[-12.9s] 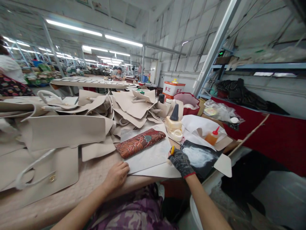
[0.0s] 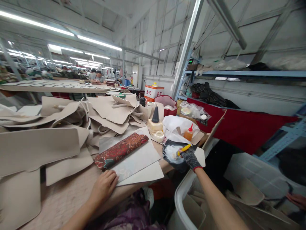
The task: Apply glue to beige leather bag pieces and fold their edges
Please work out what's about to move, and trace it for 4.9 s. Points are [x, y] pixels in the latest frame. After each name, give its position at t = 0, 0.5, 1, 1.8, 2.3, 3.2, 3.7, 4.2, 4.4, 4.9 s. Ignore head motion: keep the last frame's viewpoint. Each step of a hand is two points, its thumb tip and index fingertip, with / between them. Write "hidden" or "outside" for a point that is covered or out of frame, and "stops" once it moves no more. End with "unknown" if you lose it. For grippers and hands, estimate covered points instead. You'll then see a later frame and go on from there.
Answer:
yellow-handled glue brush: [174, 152] [140, 168] [168, 151] [146, 163] [113, 181] [147, 161] [146, 162] [144, 162] [144, 163] [157, 151]
left hand: [117, 178]/[116, 181] [117, 178]/[114, 183] [117, 178]/[114, 183] [112, 177]/[115, 174] [103, 174]/[108, 170] [109, 182]/[111, 186] [109, 180]/[111, 183] [103, 161]/[104, 160] [103, 162]/[103, 161] [102, 164]/[103, 163]

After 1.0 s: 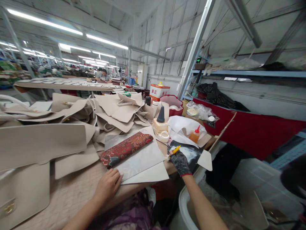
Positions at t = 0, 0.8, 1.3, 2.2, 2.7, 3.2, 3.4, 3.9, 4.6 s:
yellow-handled glue brush: [174, 152] [151, 163] [118, 179] [152, 161] [150, 161] [149, 162] [149, 163] [162, 151] [140, 170]
left hand: [121, 176]/[119, 181] [116, 175]/[119, 171] [108, 171]/[112, 167] [114, 180]/[116, 184] [114, 178]/[116, 181] [108, 158]/[109, 157] [108, 159]/[108, 158] [107, 160]/[108, 160] [109, 156]/[110, 155]
right hand: [169, 152]/[170, 153] [143, 163]/[145, 165] [116, 177]/[118, 177] [148, 160]/[149, 161] unknown

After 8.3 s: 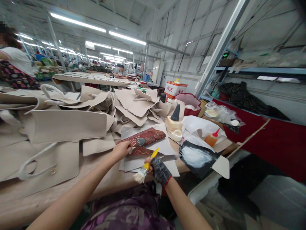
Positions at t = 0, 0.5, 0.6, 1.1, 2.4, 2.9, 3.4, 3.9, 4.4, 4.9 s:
yellow-handled glue brush: [148, 165] [145, 160] [149, 154] [156, 155] [165, 151] [172, 149] [179, 148] [186, 147] [156, 151] [162, 153]
left hand: [129, 148]/[131, 149] [126, 146]/[127, 145] [125, 146]/[126, 145] [124, 145]/[125, 145] [128, 145]/[126, 142] [128, 146]/[132, 144] [133, 159]/[132, 163] [133, 150]/[134, 152] [126, 147]/[126, 149] [130, 148]/[130, 147]
right hand: [150, 156]/[148, 162] [149, 153]/[148, 153] [153, 150]/[154, 153] [156, 153]/[156, 154] [159, 152]/[160, 153] [167, 150]/[167, 150] unknown

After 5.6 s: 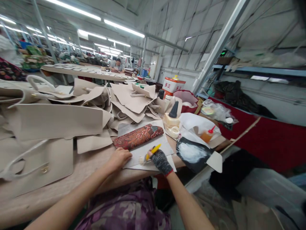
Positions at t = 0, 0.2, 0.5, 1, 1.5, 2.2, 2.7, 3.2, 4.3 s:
yellow-handled glue brush: [185, 154] [191, 155] [201, 157] [183, 148] [166, 151] [149, 153] [142, 158] [163, 149] [198, 153]
left hand: [131, 157]/[131, 160] [131, 156]/[132, 159] [132, 156]/[132, 159] [132, 156]/[130, 160] [132, 156]/[130, 161] [129, 154]/[130, 157] [128, 160]/[131, 160] [128, 162]/[128, 164] [119, 143]/[123, 137]

